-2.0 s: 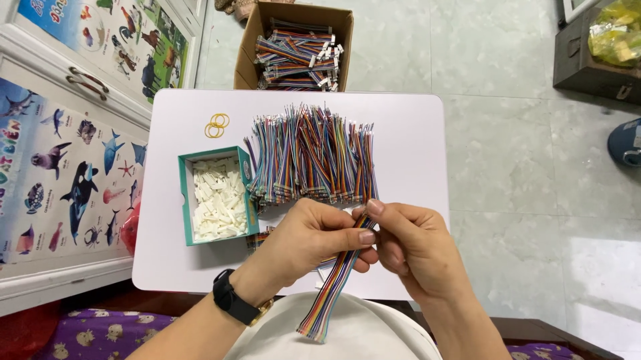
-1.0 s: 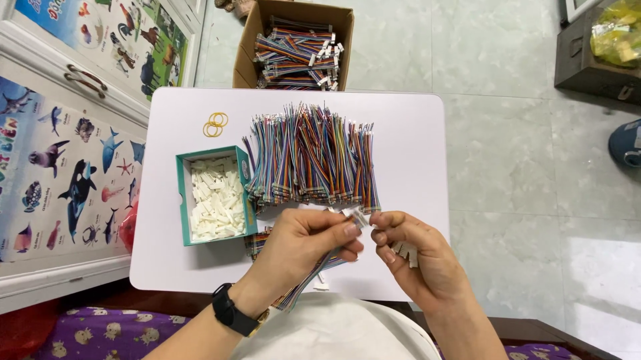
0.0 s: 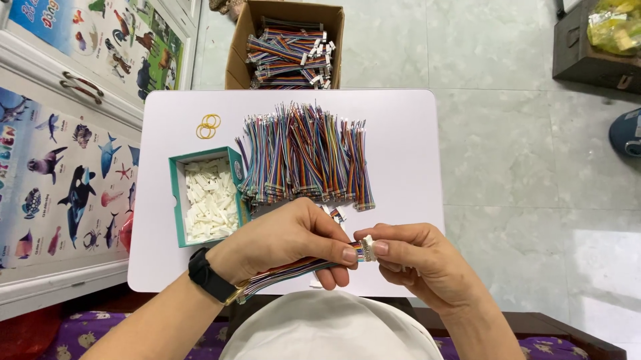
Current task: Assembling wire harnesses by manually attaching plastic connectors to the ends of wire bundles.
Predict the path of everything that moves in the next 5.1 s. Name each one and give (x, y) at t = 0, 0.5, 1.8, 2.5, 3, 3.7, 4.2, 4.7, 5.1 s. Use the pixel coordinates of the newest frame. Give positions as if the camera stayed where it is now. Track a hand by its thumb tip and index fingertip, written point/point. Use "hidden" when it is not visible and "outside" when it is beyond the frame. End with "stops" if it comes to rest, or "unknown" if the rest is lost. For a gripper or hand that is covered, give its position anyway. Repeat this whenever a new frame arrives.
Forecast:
multicolored wire bundle: (301, 267) (298, 266) (300, 245) (298, 232) hidden hidden hidden hidden hidden
multicolored wire bundle: (361, 166) (361, 166) (361, 166) (361, 166) (365, 179) (354, 177) (347, 244) (346, 263) (345, 265)
white plastic connector: (369, 248) (365, 245) (357, 232) (332, 218) hidden hidden hidden hidden hidden
left hand: (351, 258)/(352, 268) (349, 257)/(349, 266) (342, 243)/(332, 255) (317, 230)/(323, 222) (364, 218)/(367, 210) (363, 218)/(370, 212) (366, 209)/(376, 208) (374, 230)/(379, 233) (371, 236)/(376, 239)
right hand: (378, 248)/(362, 238) (376, 248)/(363, 236) (364, 238)/(359, 229) (378, 206)/(380, 209) (373, 219)/(374, 218) (360, 241)/(368, 248) (397, 218)/(382, 221) (395, 200)/(381, 220) (393, 202)/(375, 221)

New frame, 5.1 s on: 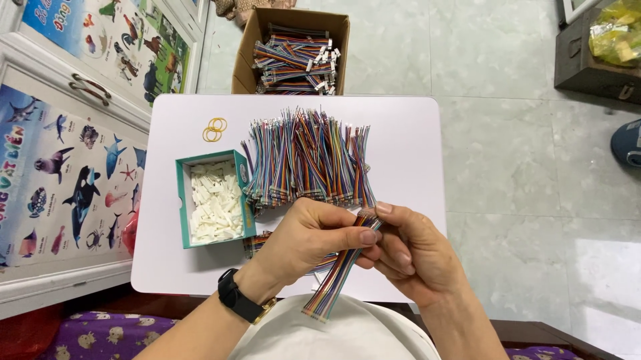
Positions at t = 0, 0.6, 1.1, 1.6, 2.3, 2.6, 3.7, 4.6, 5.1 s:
multicolored wire bundle: (342, 267) (332, 269) (322, 255) (313, 278) (296, 271) (295, 269) (296, 267) (294, 260) (292, 251)
handful of white plastic connectors: hidden hidden (395, 250) (394, 269) (400, 276) (399, 274) (396, 273) (392, 254) (390, 244)
left hand: (368, 239)/(374, 242) (365, 242)/(366, 250) (348, 229)/(358, 229) (350, 259)/(362, 262) (343, 265)/(345, 276) (343, 264)/(345, 275) (344, 261)/(343, 272) (339, 263)/(333, 278) (340, 246)/(327, 259)
right hand: (391, 206)/(373, 225) (370, 218)/(355, 216) (389, 237)/(367, 202) (371, 251)/(359, 236) (374, 259)/(361, 249) (372, 257)/(360, 248) (370, 254)/(358, 247) (355, 263)/(346, 252) (360, 246)/(357, 238)

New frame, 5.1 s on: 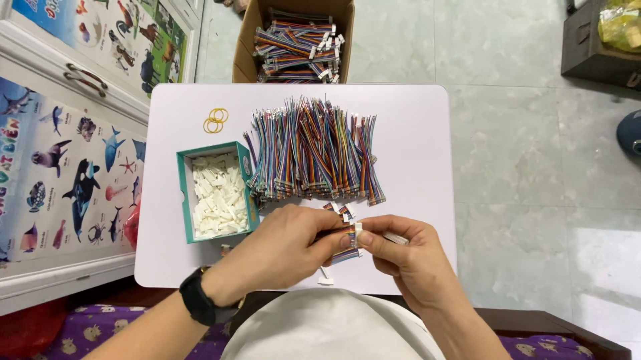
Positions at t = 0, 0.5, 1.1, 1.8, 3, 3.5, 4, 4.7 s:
multicolored wire bundle: hidden hidden hidden hidden (371, 174) (365, 179) (354, 206) (354, 267)
handful of white plastic connectors: (396, 238) (395, 241) (389, 242) hidden (407, 242) (406, 258) (406, 274) hidden
left hand: (344, 240)/(331, 254) (342, 238)/(337, 247) (341, 241)/(347, 252) (345, 217)/(348, 214) (378, 219)/(367, 235) (376, 218)/(380, 226) (348, 154)/(368, 157) (382, 235)/(389, 240)
right hand: (364, 241)/(361, 232) (363, 242)/(361, 235) (355, 246)/(351, 239) (393, 195)/(398, 198) (374, 239)/(381, 250) (371, 245)/(381, 254) (369, 270)/(363, 277) (402, 203)/(383, 222)

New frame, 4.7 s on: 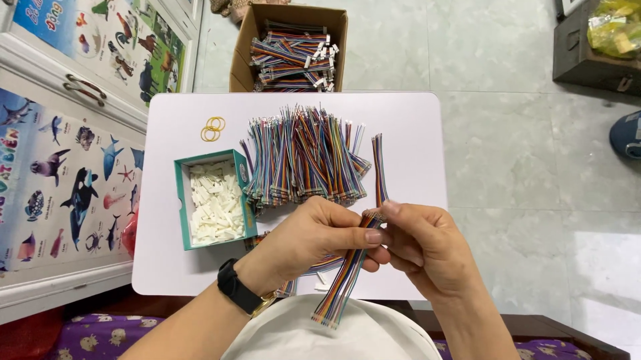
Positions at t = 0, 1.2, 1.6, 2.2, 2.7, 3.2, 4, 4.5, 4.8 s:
multicolored wire bundle: (349, 270) (336, 265) (324, 259) (311, 279) (308, 278) (299, 273) stops
handful of white plastic connectors: hidden hidden (405, 251) hidden hidden (388, 277) hidden hidden hidden
white plastic connector: hidden hidden (399, 230) (363, 251) (365, 265) (364, 259) (364, 255) (365, 255) (361, 260)
left hand: (375, 238)/(383, 243) (369, 226)/(379, 234) (357, 226)/(367, 230) (353, 266)/(361, 271) (349, 273)/(355, 279) (345, 270)/(347, 280) (352, 269)/(348, 278) (353, 264)/(351, 272) (349, 269)/(343, 280)
right hand: (395, 206)/(377, 225) (384, 203)/(371, 212) (415, 222)/(376, 200) (365, 255)/(350, 248) (367, 274)/(353, 254) (374, 261)/(356, 250) (373, 256)/(362, 247) (372, 259)/(364, 253) (368, 265)/(361, 257)

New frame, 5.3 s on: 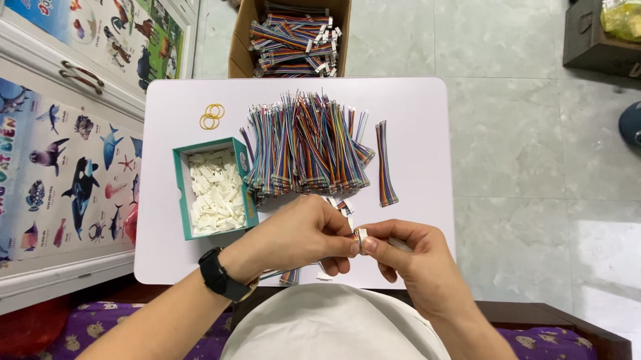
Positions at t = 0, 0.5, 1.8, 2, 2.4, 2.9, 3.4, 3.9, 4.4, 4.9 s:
multicolored wire bundle: (298, 260) (296, 257) (299, 227) hidden hidden hidden hidden hidden hidden hidden
multicolored wire bundle: (384, 164) (384, 164) (384, 164) (386, 165) (383, 172) (342, 179) (331, 182) (323, 246) (334, 275) (310, 259)
white plastic connector: (362, 240) (356, 241) (334, 208) hidden hidden hidden hidden hidden hidden hidden
left hand: (358, 253)/(345, 265) (343, 250)/(339, 264) (329, 227)/(334, 238) (330, 221)/(333, 202) (370, 216)/(370, 208) (363, 205)/(369, 203) (337, 173)/(356, 169) (349, 195)/(358, 195) (366, 229)/(370, 242) (345, 217)/(355, 220)
right hand: (367, 245)/(360, 238) (360, 250)/(351, 242) (393, 198)/(394, 201) (380, 199)/(402, 196) (381, 217)/(386, 219) (366, 227)/(365, 233) (364, 233)/(364, 241) (381, 238)/(370, 236) (373, 207)/(361, 211) (399, 221)/(370, 191)

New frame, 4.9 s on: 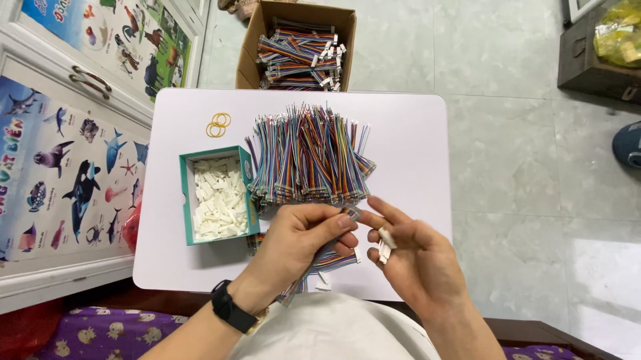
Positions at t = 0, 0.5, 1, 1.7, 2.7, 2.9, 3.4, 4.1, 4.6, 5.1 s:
multicolored wire bundle: (316, 260) (314, 288) (306, 278) (303, 268) (305, 265) (304, 266) (302, 262) (306, 244) stops
handful of white plastic connectors: (386, 248) (378, 269) (384, 271) (393, 275) (397, 278) (401, 278) hidden hidden hidden hidden
white plastic connector: (387, 237) (360, 251) (363, 257) (368, 255) (365, 245) (366, 248) (360, 248) (361, 238) (360, 239) (356, 242)
left hand: (346, 223)/(356, 226) (355, 267)/(363, 273) (354, 269)/(357, 277) (354, 263)/(352, 274) (354, 260)/(345, 269) (355, 263)/(348, 271) (355, 259)/(344, 273) (353, 244)/(343, 261) (346, 248)/(337, 262) (346, 257)/(339, 265)
right hand: (399, 229)/(371, 200) (374, 250)/(357, 239) (370, 263)/(360, 255) (378, 254)/(362, 245) (371, 251)/(363, 242) (372, 249)/(365, 242) (364, 258)/(358, 251) (365, 244)/(360, 236) (362, 244)/(357, 235) (361, 246)/(353, 238)

